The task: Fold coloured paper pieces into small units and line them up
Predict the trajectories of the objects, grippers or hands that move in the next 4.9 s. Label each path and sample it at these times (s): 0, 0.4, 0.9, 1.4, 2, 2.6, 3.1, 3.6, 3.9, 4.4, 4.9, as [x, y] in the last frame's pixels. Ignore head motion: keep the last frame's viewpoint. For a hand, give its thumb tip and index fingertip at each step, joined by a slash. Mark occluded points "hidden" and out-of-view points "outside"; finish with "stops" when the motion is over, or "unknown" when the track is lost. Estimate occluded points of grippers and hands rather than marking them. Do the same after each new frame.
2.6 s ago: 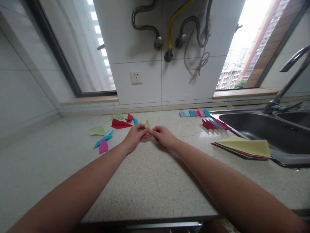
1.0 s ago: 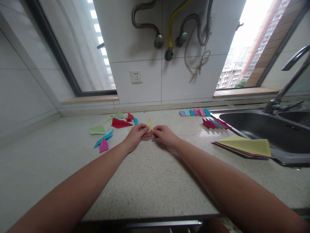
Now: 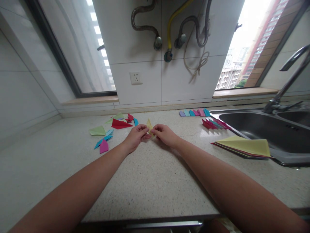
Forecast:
small yellow folded paper: [150, 127] [151, 128] [154, 128] [154, 129] [152, 130] [154, 132] [154, 132] [153, 132] [153, 132] [151, 129] [149, 125]
left hand: [150, 129]/[148, 129] [151, 130]/[150, 129] [154, 131]/[154, 130] [154, 131]/[154, 134] [154, 133]/[154, 136] [152, 131]/[153, 138] [152, 130]/[153, 138] [155, 134]/[156, 141] [155, 135]/[156, 142] [151, 130]/[153, 136] [148, 128]/[151, 132]
right hand: [151, 130]/[152, 133] [153, 129]/[154, 132] [155, 124]/[157, 130] [153, 124]/[154, 129] [152, 126]/[154, 132] [152, 127]/[154, 134] [153, 128]/[154, 134] [153, 127]/[154, 134] [153, 127]/[154, 134] [155, 126]/[156, 132] [156, 131]/[158, 134]

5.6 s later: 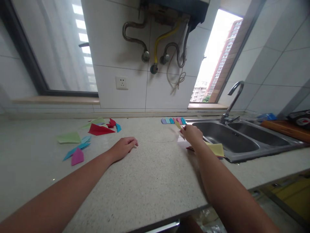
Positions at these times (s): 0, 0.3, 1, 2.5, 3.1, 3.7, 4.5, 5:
left hand: [137, 141]/[137, 146] [138, 142]/[138, 147] [138, 144]/[139, 149] [138, 144]/[139, 149] [136, 147]/[138, 150] [138, 145]/[137, 150] [77, 145]/[79, 143] [85, 150]/[85, 149]
right hand: [182, 129]/[184, 130] [184, 133]/[187, 133] [185, 134]/[187, 133] [179, 129]/[182, 131] [133, 140]/[135, 141] [139, 144]/[138, 144] stops

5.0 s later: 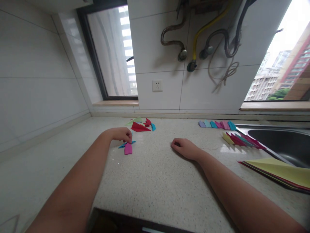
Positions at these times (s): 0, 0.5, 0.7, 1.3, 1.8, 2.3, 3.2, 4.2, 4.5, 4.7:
pink folded paper: [128, 149] [157, 139] [164, 139] [170, 135] [170, 137] [170, 137] [172, 143] [169, 139] stops
bright blue folded paper: [126, 144] [150, 137] [152, 142] stops
left hand: [130, 143]/[130, 142] [156, 132]/[154, 132] [162, 133]/[160, 133] [169, 135]/[167, 133] [172, 145]/[172, 139] [172, 141]/[173, 138] [172, 141]/[172, 143] [170, 141]/[168, 139] stops
right hand: [173, 146]/[173, 148] [173, 143]/[172, 146] [172, 139]/[170, 141] [174, 136]/[174, 135] [174, 138]/[173, 138] [173, 139]/[172, 137] [172, 140]/[173, 143] [172, 139]/[172, 140] stops

